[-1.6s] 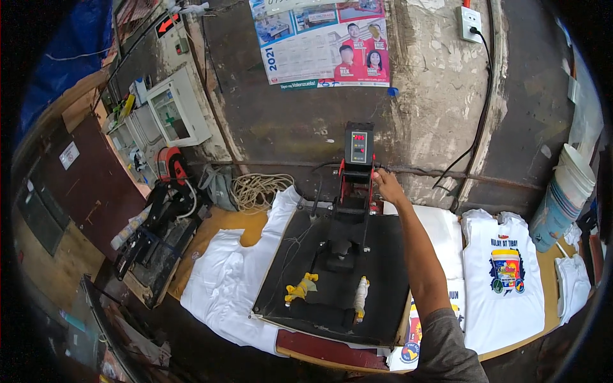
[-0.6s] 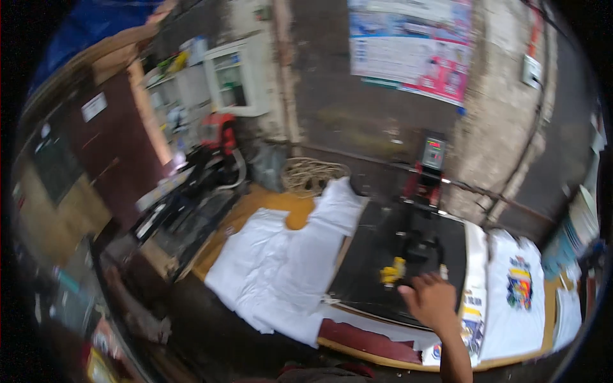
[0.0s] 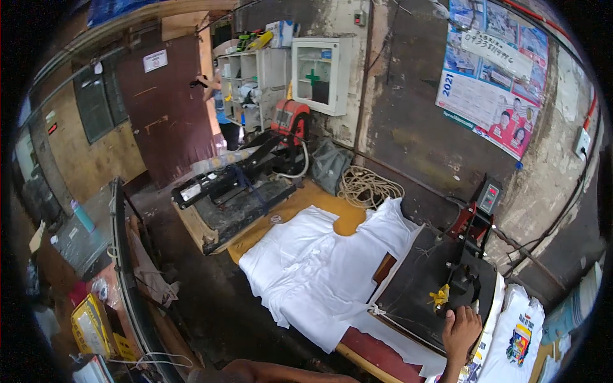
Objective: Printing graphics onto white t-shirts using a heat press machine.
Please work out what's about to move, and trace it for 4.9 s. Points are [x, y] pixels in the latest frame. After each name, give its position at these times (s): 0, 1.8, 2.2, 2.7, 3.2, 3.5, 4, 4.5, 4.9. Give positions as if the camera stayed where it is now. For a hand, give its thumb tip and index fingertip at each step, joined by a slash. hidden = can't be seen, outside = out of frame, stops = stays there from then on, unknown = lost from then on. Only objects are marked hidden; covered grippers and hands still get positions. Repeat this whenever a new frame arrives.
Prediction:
black heat press lid with lever handle: [445, 285] [441, 287] [452, 291] [459, 281] [462, 273] stops
white transfer paper sheet: hidden hidden hidden [417, 327] [417, 327] [417, 348] [512, 371] [532, 283] [489, 306]
left hand: outside [452, 344]/[461, 315] [476, 340]/[481, 308] [369, 218]/[375, 218] [379, 322]/[386, 317] outside/[401, 382] outside outside outside
right hand: [451, 310]/[459, 317] [436, 318]/[441, 314] [489, 277]/[494, 277] [540, 158]/[543, 148] [533, 274]/[536, 247] outside/[425, 380] unknown

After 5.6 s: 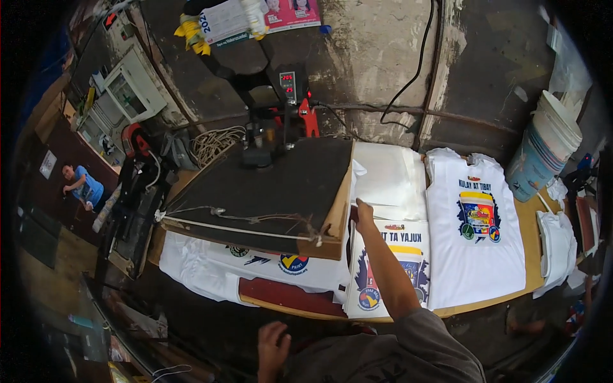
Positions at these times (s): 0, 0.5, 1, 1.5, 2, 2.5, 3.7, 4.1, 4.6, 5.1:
white t-shirt with colorful print: [278, 263] [297, 253] [331, 245] [481, 295] [492, 207] [489, 220] [479, 242] [479, 250] stops
left hand: [284, 336]/[281, 326] [212, 265]/[222, 258] [199, 304]/[211, 279] [425, 286]/[395, 254] [478, 135]/[465, 115] [457, 235]/[453, 210] [418, 304]/[421, 287] [409, 324]/[411, 309] outside/[343, 378] outside/[311, 375]
right hand: [355, 201]/[353, 204] [360, 288]/[352, 284] [473, 270]/[457, 251] unknown

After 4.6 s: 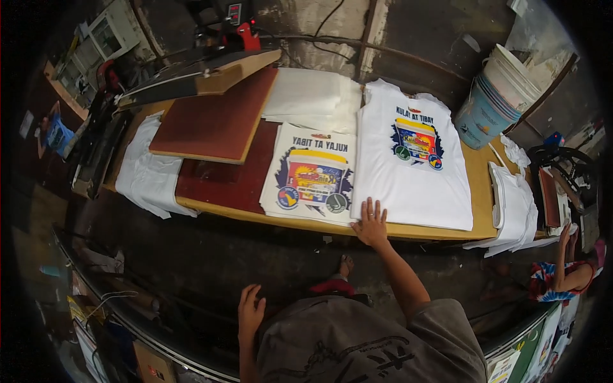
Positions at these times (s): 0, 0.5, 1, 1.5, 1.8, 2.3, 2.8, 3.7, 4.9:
plain white t-shirt: [148, 172] [148, 172] [148, 172] [148, 172] [148, 172] [154, 157] [138, 165] [164, 200] [181, 166]
left hand: [263, 300]/[260, 287] [234, 293]/[230, 283] [191, 228]/[190, 220] [151, 164]/[145, 158] [157, 163]/[159, 161] [152, 160]/[152, 161] [135, 151]/[141, 150] [145, 197]/[147, 193] [138, 146]/[141, 143]
right hand: [351, 223]/[365, 202] [358, 232]/[371, 203] [383, 242]/[390, 210] [275, 237]/[276, 226] [176, 182]/[178, 187] [159, 187]/[162, 187] [148, 157]/[155, 155] [187, 195]/[196, 179] [276, 126]/[277, 123]

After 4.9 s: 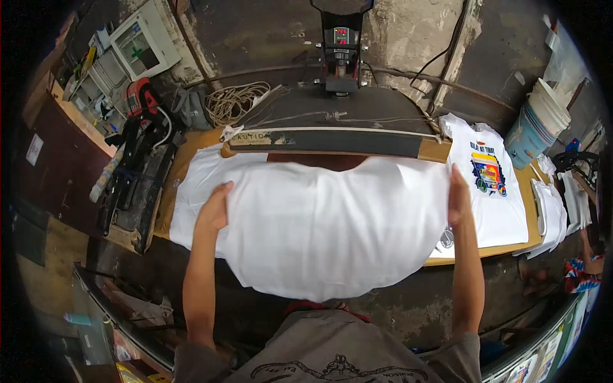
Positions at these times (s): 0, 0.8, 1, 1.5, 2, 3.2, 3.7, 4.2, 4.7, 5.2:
plain white t-shirt: [335, 225] [334, 262] [334, 233] [334, 220] [333, 282] [322, 204] [333, 194] [332, 197] [330, 187] [334, 189]
left hand: [242, 195]/[243, 189] [228, 231]/[227, 208] [232, 188]/[231, 167] [254, 214]/[256, 196] [228, 267]/[228, 245] [240, 109]/[239, 99] [248, 170]/[249, 160] [265, 144]/[267, 142] [256, 198]/[259, 197] [266, 161]/[266, 146]
right hand: [447, 184]/[439, 179] [453, 224]/[455, 203] [451, 187]/[455, 170] [422, 213]/[423, 210] [451, 257]/[455, 245] [439, 150]/[438, 143] [425, 150]/[422, 148] [414, 156]/[408, 158] [420, 210]/[422, 198] [412, 188]/[408, 183]

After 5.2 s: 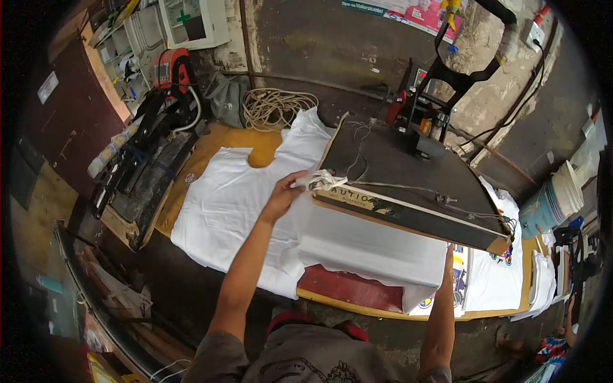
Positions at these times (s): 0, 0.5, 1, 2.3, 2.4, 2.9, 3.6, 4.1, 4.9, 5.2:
plain white t-shirt: [369, 239] [362, 247] [356, 242] [390, 287] stops
transfer paper sheet with mirrored graphic: [458, 278] [458, 278] [458, 278] [445, 348] [439, 355] [417, 322] [385, 222] [391, 241] [400, 253] [400, 253]
left hand: [304, 191]/[307, 174] [288, 196]/[291, 171] [279, 198]/[281, 190] [378, 342]/[381, 317] [371, 346]/[373, 317] [328, 317]/[337, 285] [335, 211]/[331, 194] [358, 279]/[371, 256] [331, 272]/[335, 247] [327, 272]/[332, 247]
right hand: [438, 252]/[434, 245] [447, 259]/[451, 242] [438, 260]/[446, 244] [473, 369]/[485, 353] [470, 376]/[488, 357] [494, 337]/[507, 313] [430, 235]/[435, 220] [388, 280]/[400, 259] [408, 288]/[427, 269] [407, 288]/[423, 270]

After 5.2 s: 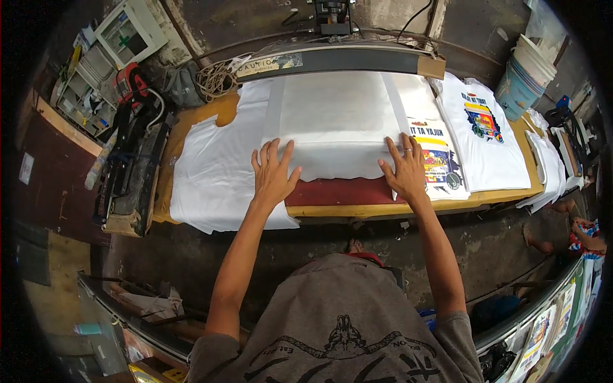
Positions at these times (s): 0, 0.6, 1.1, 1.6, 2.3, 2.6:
black heat press lid with lever handle: [337, 56] [337, 56] [337, 56] [333, 60] [334, 93] [330, 90]
left hand: [297, 170]/[291, 143] [297, 170]/[290, 143] [272, 258]/[266, 243] [267, 271]/[256, 260] [331, 71]/[328, 52] [364, 54]/[356, 62]
right hand: [382, 161]/[390, 138] [383, 163]/[390, 138] [449, 111]/[453, 98] unknown

